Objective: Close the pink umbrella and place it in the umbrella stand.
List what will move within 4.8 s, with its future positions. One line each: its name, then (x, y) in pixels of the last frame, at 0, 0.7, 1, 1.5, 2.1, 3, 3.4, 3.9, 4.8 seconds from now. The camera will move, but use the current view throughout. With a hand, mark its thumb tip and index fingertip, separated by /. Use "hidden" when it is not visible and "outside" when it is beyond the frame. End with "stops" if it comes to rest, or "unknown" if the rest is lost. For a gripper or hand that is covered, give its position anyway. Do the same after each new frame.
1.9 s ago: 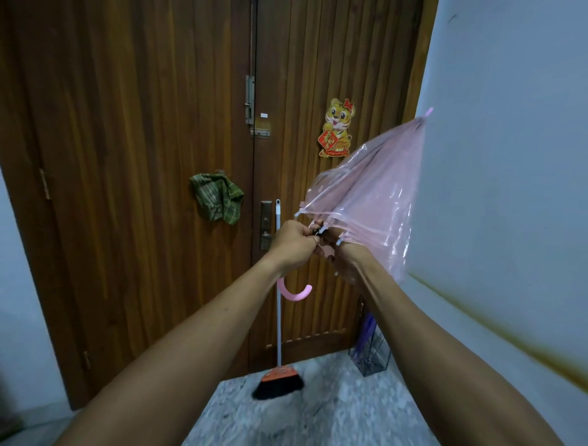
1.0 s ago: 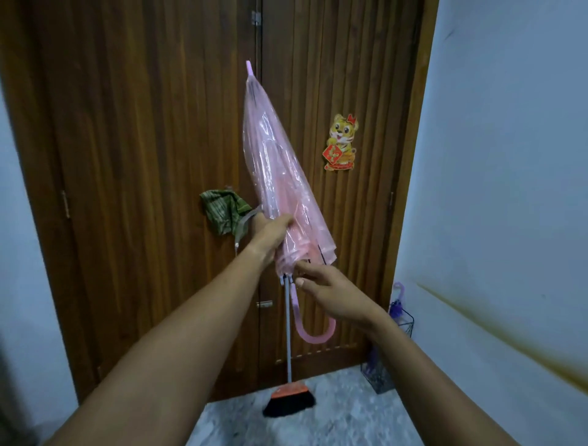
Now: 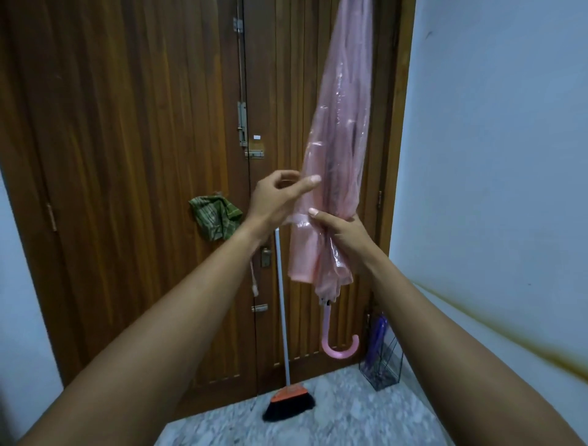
pink umbrella: (333, 175) (284, 164) (268, 169) (249, 176) (299, 214) (309, 218) (282, 249) (255, 244) (270, 235)
left hand: (317, 178)/(308, 179) (309, 163)/(306, 183) (302, 170)/(297, 184) (281, 176)/(278, 186) (281, 191)/(278, 218) (284, 211)/(301, 264) (294, 276)/(293, 259) (261, 263)/(269, 254) (276, 213)/(293, 230)
right hand: (311, 213)/(310, 204) (290, 249)/(307, 242) (301, 240)/(301, 241) (298, 253)/(289, 249) (334, 233)/(332, 229) (326, 205)/(326, 200) (294, 218)/(293, 220) (308, 219)/(303, 223) (300, 218)/(296, 224)

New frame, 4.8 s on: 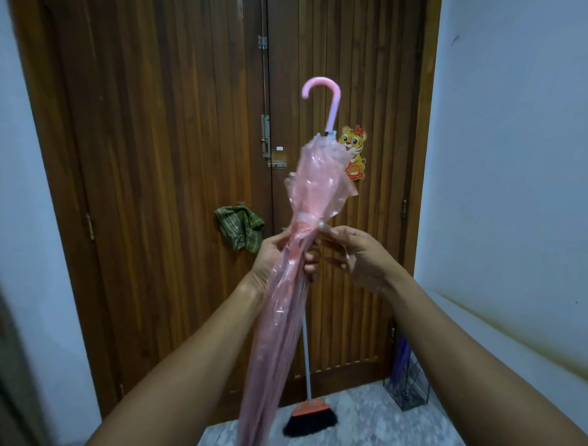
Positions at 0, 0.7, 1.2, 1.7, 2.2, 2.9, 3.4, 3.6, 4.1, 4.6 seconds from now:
pink umbrella: (296, 248) (323, 258) (312, 261) (308, 251) (293, 261) (299, 266) (299, 263) (298, 262) (289, 259) (276, 260)
left hand: (302, 227)/(319, 244) (305, 232)/(312, 235) (322, 252)/(320, 230) (312, 213)/(321, 221) (294, 216)/(316, 235) (291, 223)/(295, 236) (291, 213)/(301, 221) (294, 216)/(308, 229) (286, 213)/(297, 220) (272, 221)/(287, 225)
right hand: (327, 231)/(322, 237) (331, 236)/(336, 240) (326, 233)/(326, 234) (315, 231)/(320, 234) (300, 235)/(295, 231) (302, 237)/(301, 238) (301, 237)/(297, 231) (306, 234)/(300, 232) (291, 232)/(292, 230) (274, 234)/(275, 238)

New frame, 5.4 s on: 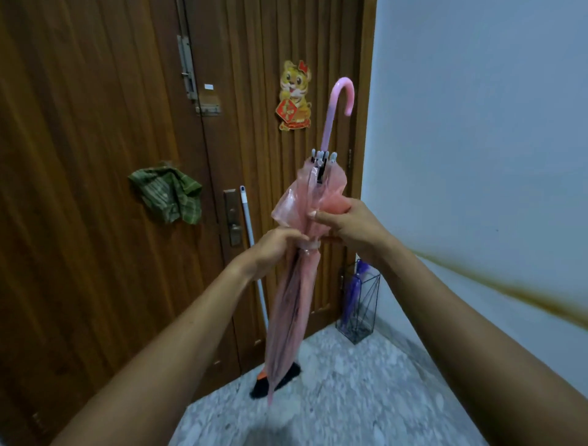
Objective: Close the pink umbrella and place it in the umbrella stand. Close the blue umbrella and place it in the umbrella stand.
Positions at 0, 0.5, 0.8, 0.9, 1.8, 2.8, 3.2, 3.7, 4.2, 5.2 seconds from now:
pink umbrella: (305, 250) (371, 209) (370, 200) (370, 197) (368, 240) (364, 254) (360, 307) stops
left hand: (304, 237)/(316, 241) (369, 200)/(370, 201) (369, 193)/(369, 195) (369, 191)/(369, 193) (365, 241)/(364, 244) (359, 254)/(355, 258) (311, 259)/(309, 261) (247, 392)/(241, 404) outside unknown
right hand: (311, 214)/(310, 212) (372, 194)/(372, 193) (370, 191)/(371, 188) (371, 190)/(372, 187) (367, 240)/(370, 239) (364, 255)/(366, 253) (324, 256)/(322, 257) (257, 376)/(248, 379) outside unknown

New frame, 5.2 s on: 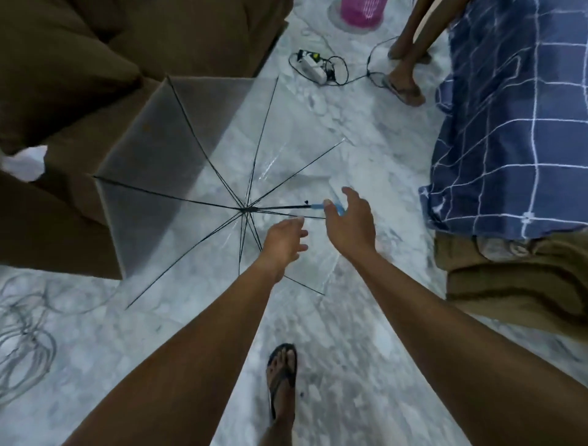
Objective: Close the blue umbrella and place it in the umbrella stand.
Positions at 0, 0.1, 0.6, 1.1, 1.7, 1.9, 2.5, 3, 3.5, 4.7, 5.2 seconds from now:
clear blue umbrella: (246, 210) (247, 209) (285, 236) (501, 307) hidden hidden hidden hidden hidden hidden hidden
left hand: (302, 217)/(305, 222) (303, 209)/(305, 215) (327, 275)/(329, 283) outside unknown
right hand: (326, 199)/(341, 188) (323, 195)/(327, 196) (367, 323)/(358, 347) unknown

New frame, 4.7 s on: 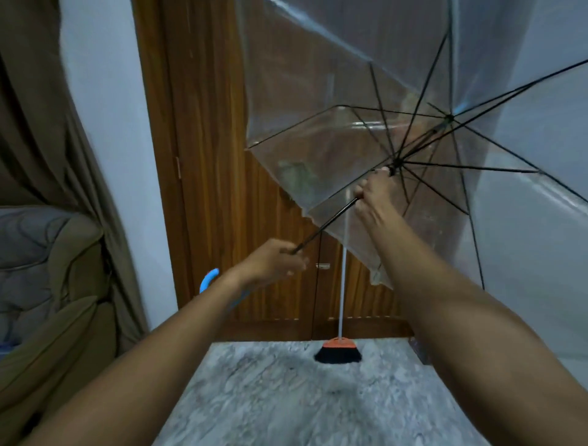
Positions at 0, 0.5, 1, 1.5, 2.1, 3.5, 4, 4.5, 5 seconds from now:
clear blue umbrella: (400, 158) (422, 147) (378, 157) (364, 189) (329, 203) (356, 143) (343, 149) (355, 150) (323, 131)
left hand: (306, 262)/(305, 269) (295, 251)/(287, 273) (323, 229)/(319, 251) (314, 246)/(317, 263) (283, 174)/(272, 200) (372, 153)/(379, 165) (357, 150)/(359, 157) (341, 181)/(347, 183) (334, 159)/(343, 169)
right hand: (378, 176)/(374, 175) (407, 158)/(397, 158) (336, 193)/(330, 198) (328, 234)/(325, 221) (329, 242)/(322, 239) (338, 164)/(345, 156) (345, 201)/(355, 159) (361, 183)/(364, 173) (329, 162)/(350, 144)

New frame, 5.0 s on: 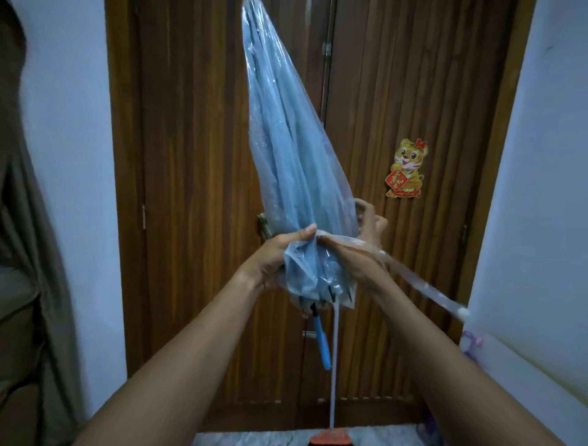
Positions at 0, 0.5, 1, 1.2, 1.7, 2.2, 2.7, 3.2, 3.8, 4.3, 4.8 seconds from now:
clear blue umbrella: (303, 189) (298, 168) (305, 176) (309, 177) (328, 199) (314, 188) (313, 195) (335, 196) (374, 214) (370, 217) (365, 221)
left hand: (319, 229)/(332, 243) (311, 204)/(313, 207) (316, 210)/(307, 208) (319, 213)/(316, 211) (340, 237)/(338, 230) (331, 229)/(329, 228) (323, 236)/(312, 215) (348, 226)/(320, 210) (364, 241)/(342, 215) (366, 242)/(342, 213) (361, 244)/(339, 206)
right hand: (312, 233)/(342, 207) (341, 206)/(331, 220) (356, 209)/(350, 229) (358, 211)/(354, 221) (369, 202)/(362, 202) (375, 207)/(371, 216) (363, 214)/(359, 216) (344, 202)/(341, 208) (338, 195)/(335, 198) (343, 168)/(341, 176) (349, 175)/(341, 183)

